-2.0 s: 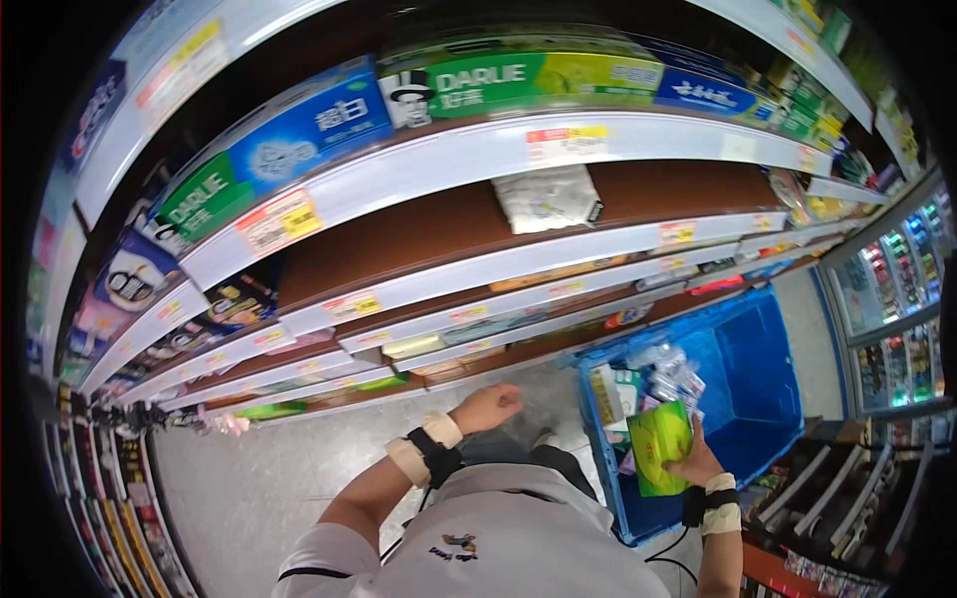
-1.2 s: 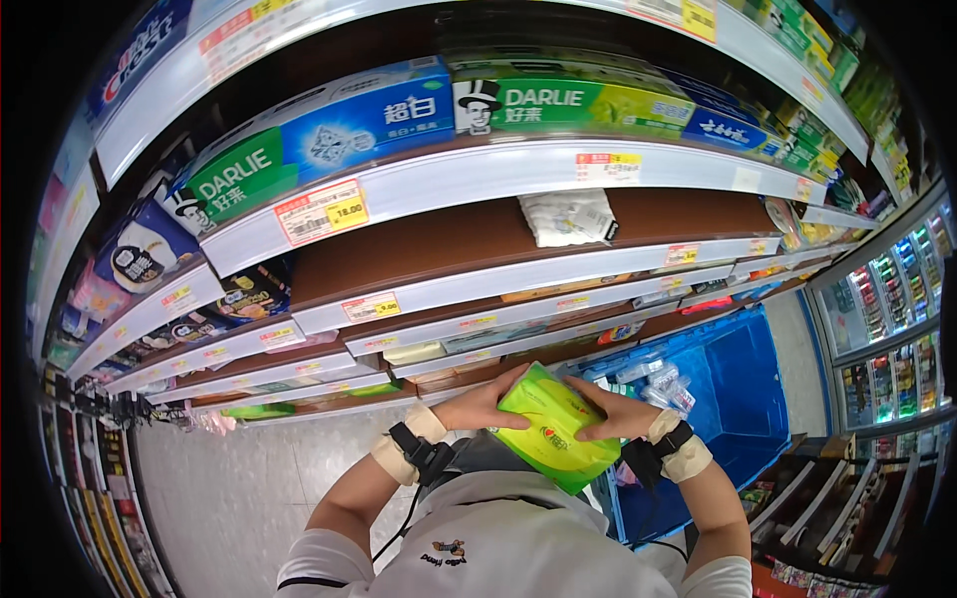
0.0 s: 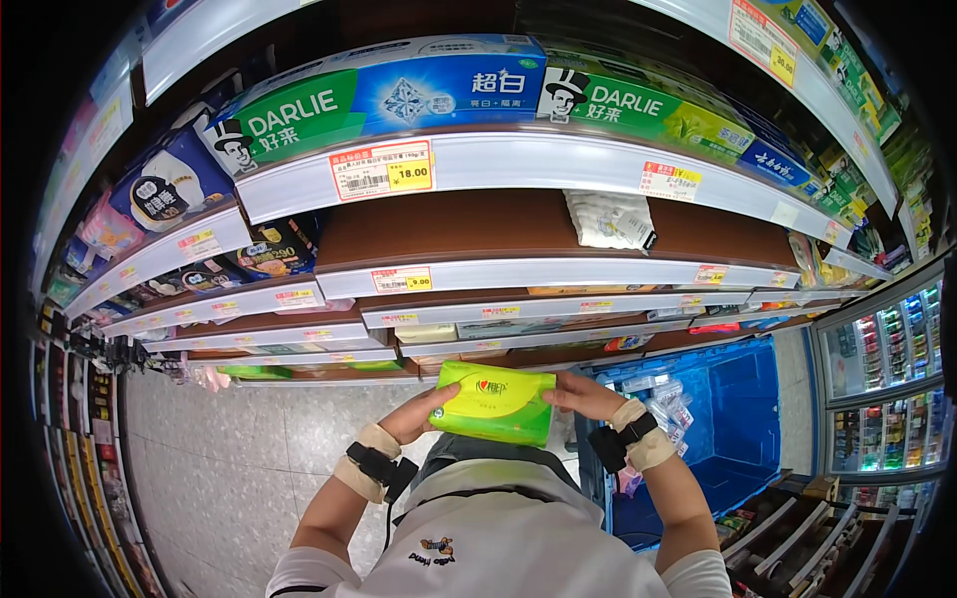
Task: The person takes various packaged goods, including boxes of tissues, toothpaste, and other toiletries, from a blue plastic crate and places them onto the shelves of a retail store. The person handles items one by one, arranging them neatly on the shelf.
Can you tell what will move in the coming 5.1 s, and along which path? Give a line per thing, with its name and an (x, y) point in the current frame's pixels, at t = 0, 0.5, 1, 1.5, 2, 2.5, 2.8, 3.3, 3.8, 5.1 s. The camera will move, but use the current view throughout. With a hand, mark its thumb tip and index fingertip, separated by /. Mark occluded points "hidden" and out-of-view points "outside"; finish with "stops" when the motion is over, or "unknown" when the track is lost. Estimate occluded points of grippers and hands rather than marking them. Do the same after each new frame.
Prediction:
lime green tissue pack: (493, 402) (492, 403) (487, 402) (488, 402) (486, 392) (471, 376) (469, 388) (460, 367) (445, 314) (470, 284)
left hand: (455, 386)/(469, 390) (445, 384)/(460, 388) (440, 384)/(455, 387) (440, 382)/(456, 389) (439, 378)/(450, 380) (424, 370)/(433, 362) (426, 383)/(436, 376) (419, 371)/(426, 360) (397, 311)/(405, 297) (401, 282)/(404, 265)
right hand: (545, 394)/(540, 381) (544, 383)/(536, 373) (539, 380)/(532, 375) (540, 378)/(530, 376) (538, 373)/(529, 366) (524, 370)/(518, 348) (516, 380)/(514, 357) (508, 355)/(506, 331) (491, 316)/(489, 300) (594, 375)/(602, 348)

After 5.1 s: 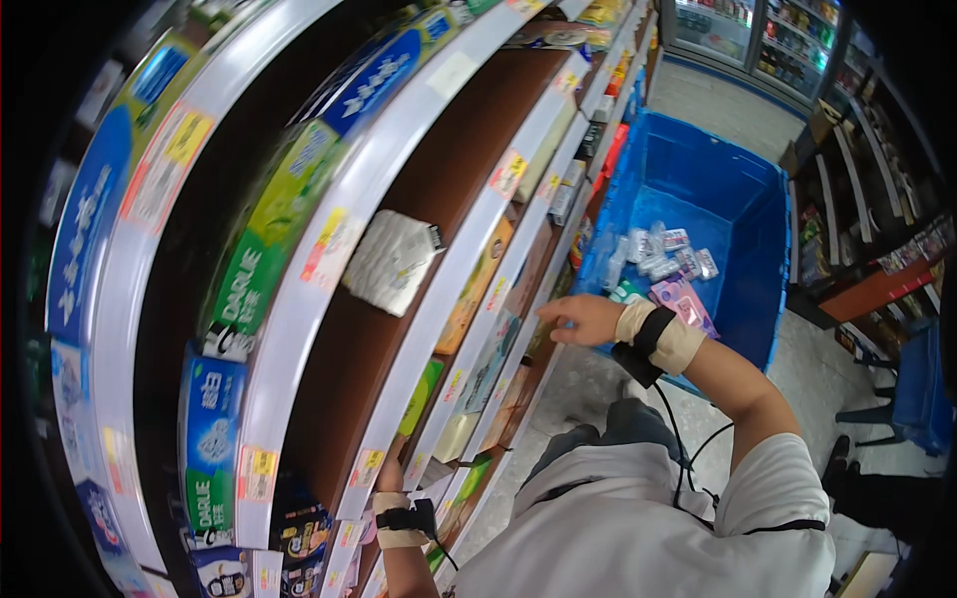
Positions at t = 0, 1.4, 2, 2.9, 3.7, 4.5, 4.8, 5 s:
white and yellow tissue pack: hidden (608, 334) (648, 286) (487, 485) (430, 505) (396, 494) (388, 492) (390, 481)
left hand: (398, 440)/(388, 428) (460, 485)/(427, 468) (553, 413)/(532, 387) (445, 510)/(433, 464) (419, 515)/(417, 492) (418, 506)/(385, 492) (402, 502)/(381, 489) (398, 489)/(387, 478)
right hand: (555, 338)/(538, 313) (618, 355)/(620, 330) (671, 317)/(651, 263) (521, 463)/(500, 436) (467, 482)/(436, 440) (421, 470)/(401, 442) (409, 464)/(396, 440) (417, 457)/(403, 431)

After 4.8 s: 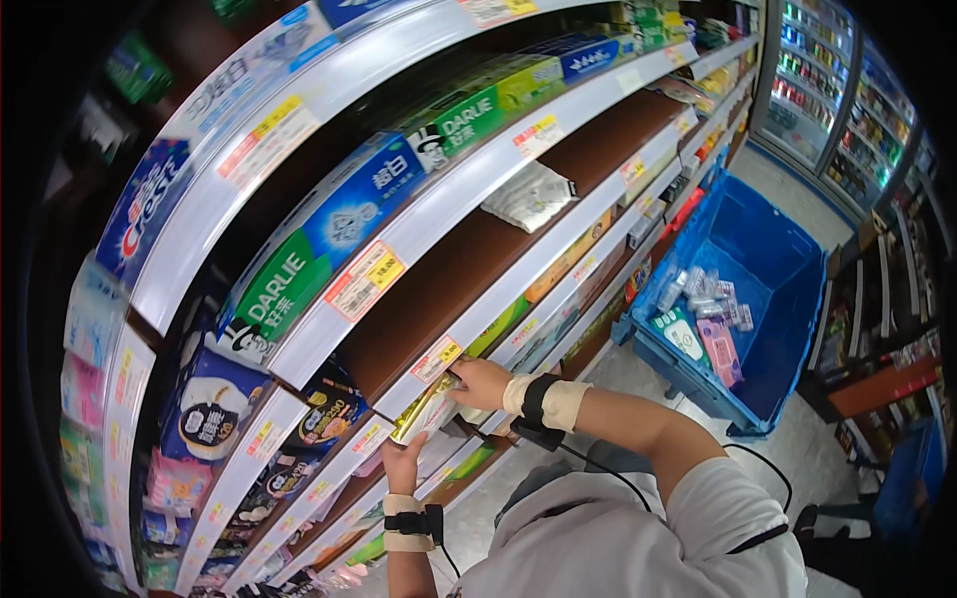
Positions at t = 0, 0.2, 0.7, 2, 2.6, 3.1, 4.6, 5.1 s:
white and yellow tissue pack: (428, 408) (435, 397) (437, 385) stops
dark green baby wipes pack: (679, 336) (679, 336) (679, 336) (679, 336) (679, 336) (674, 342) (678, 345) (711, 315)
left hand: (424, 435)/(404, 417) (425, 421)/(415, 409) (421, 408)/(414, 401) (424, 446)/(409, 430) (513, 446)/(511, 433) (536, 443)/(528, 430) (578, 433)/(568, 421) (599, 408)/(591, 389)
right hand: (452, 394)/(446, 368) (463, 389)/(457, 362) (485, 383)/(478, 362) (565, 359)/(561, 342) (714, 340)/(722, 337) (672, 362)/(680, 355) (679, 371)/(694, 351) (717, 343)/(731, 314)

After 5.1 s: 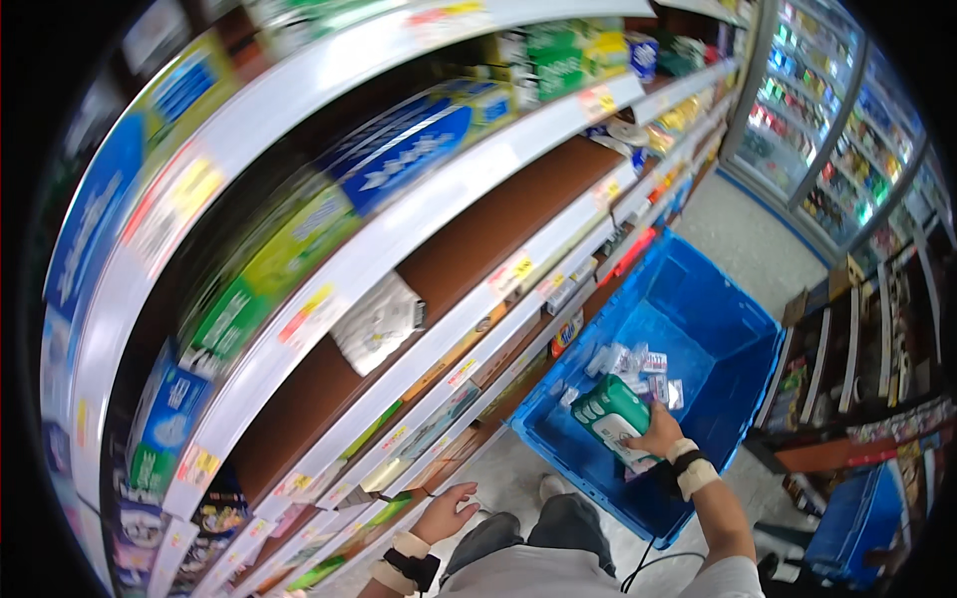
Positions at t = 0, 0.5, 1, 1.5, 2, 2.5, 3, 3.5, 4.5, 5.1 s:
dark green baby wipes pack: (618, 422) (470, 482) (317, 510) (276, 463) (294, 426) (274, 454) (275, 442) (272, 433) stops
left hand: (478, 509)/(474, 486) (491, 537)/(461, 464) (315, 517)/(343, 489) (265, 472)/(289, 444) (268, 494)/(290, 471) (281, 498)/(233, 481) (280, 490)/(236, 471) (390, 521)/(387, 502) (470, 509)/(471, 489) (478, 509)/(485, 486)
right hand: (625, 445)/(651, 409) (516, 501)/(516, 435) (354, 515)/(359, 444) (309, 446)/(322, 402) (292, 364)/(298, 352) (296, 398)/(291, 370) (302, 403)/(315, 355) (585, 373)/(596, 347) (619, 452)/(641, 444) (621, 453)/(642, 446)

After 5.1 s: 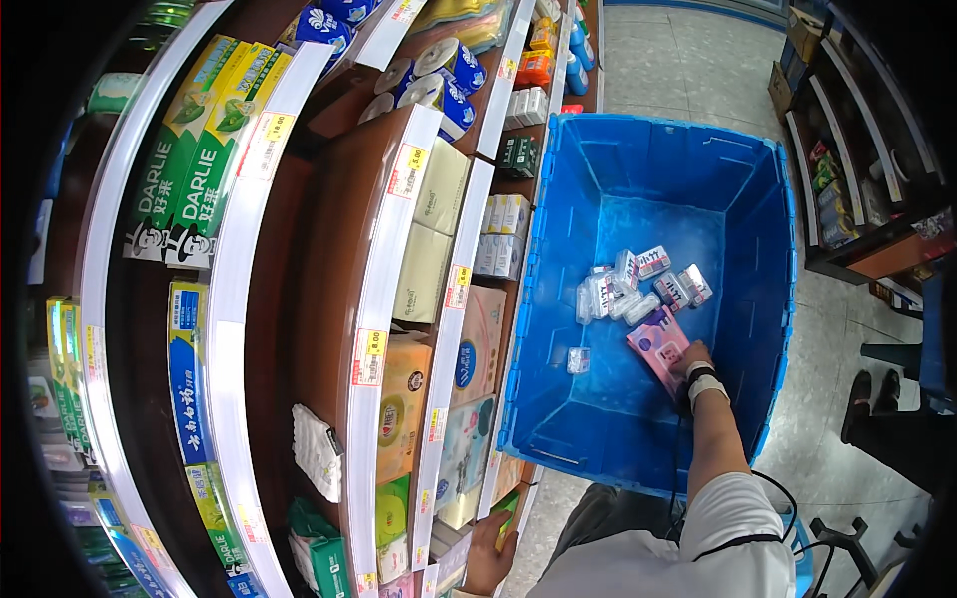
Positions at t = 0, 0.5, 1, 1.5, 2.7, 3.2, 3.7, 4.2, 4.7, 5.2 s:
pink wipes pack: (661, 351) (653, 358) (543, 401) (428, 516) (322, 359) (325, 356) (326, 353) (318, 355) (310, 367) (300, 358)
left hand: (516, 536)/(511, 515) (516, 540)/(508, 520) (508, 522)/(484, 490) (437, 513)/(448, 483) (316, 375)/(318, 356) (305, 368)/(309, 346) (305, 363)/(310, 339) (307, 371)/(312, 353) (321, 385)/(323, 352) (465, 461)/(460, 422)
right hand: (672, 371)/(694, 347) (667, 381)/(680, 352) (573, 429)/(566, 370) (475, 532)/(463, 454) (320, 335)/(332, 311) (337, 326)/(349, 285) (340, 326)/(352, 290) (341, 324)/(351, 283) (385, 315)/(384, 276) (643, 299)/(656, 283)

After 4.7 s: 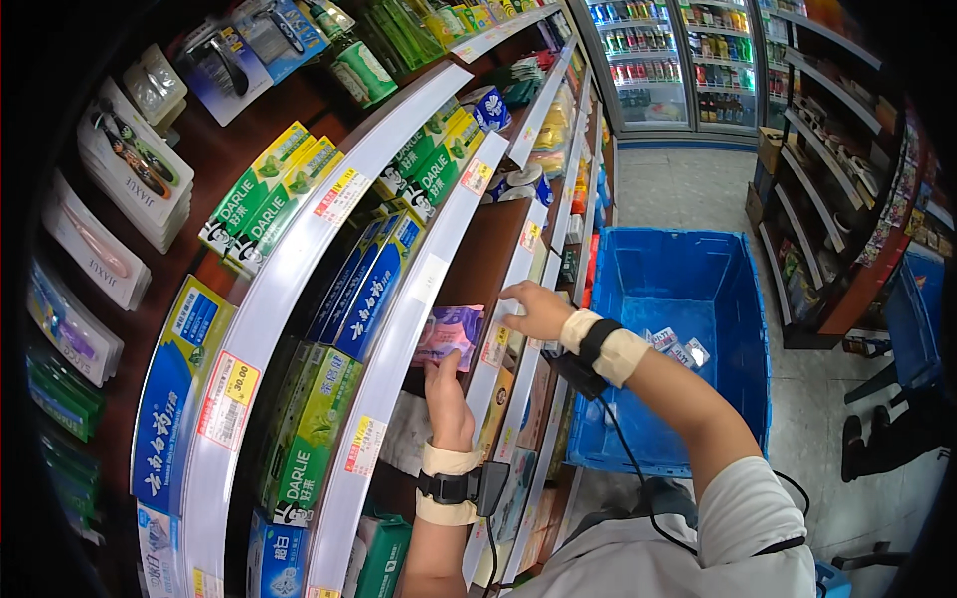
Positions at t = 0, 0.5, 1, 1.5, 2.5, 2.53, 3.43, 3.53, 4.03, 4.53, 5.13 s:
pink wipes pack: (447, 338) (443, 318) stops
bunch of small clear plastic boxes: hidden hidden (644, 350) (644, 350) (648, 350) (647, 347) (563, 242) (530, 222) (491, 209) (492, 216) (497, 219)
left hand: (456, 352)/(447, 341) (568, 424)/(564, 394) (604, 451)/(600, 438) (626, 397)/(606, 380) (629, 384)/(615, 382) (629, 381)/(616, 381) (573, 261)/(535, 237) (544, 239)/(502, 214) (496, 212)/(462, 199) (496, 217)/(467, 203) (482, 200)/(474, 205)
right hand: (510, 318)/(507, 296) (664, 354)/(671, 347) (658, 378)/(667, 365) (649, 370)/(655, 331) (652, 371)/(655, 336) (652, 369)/(654, 332) (606, 303)/(615, 240) (610, 304)/(622, 245) (630, 340)/(637, 303) (633, 348)/(639, 317) (635, 356)/(638, 328)

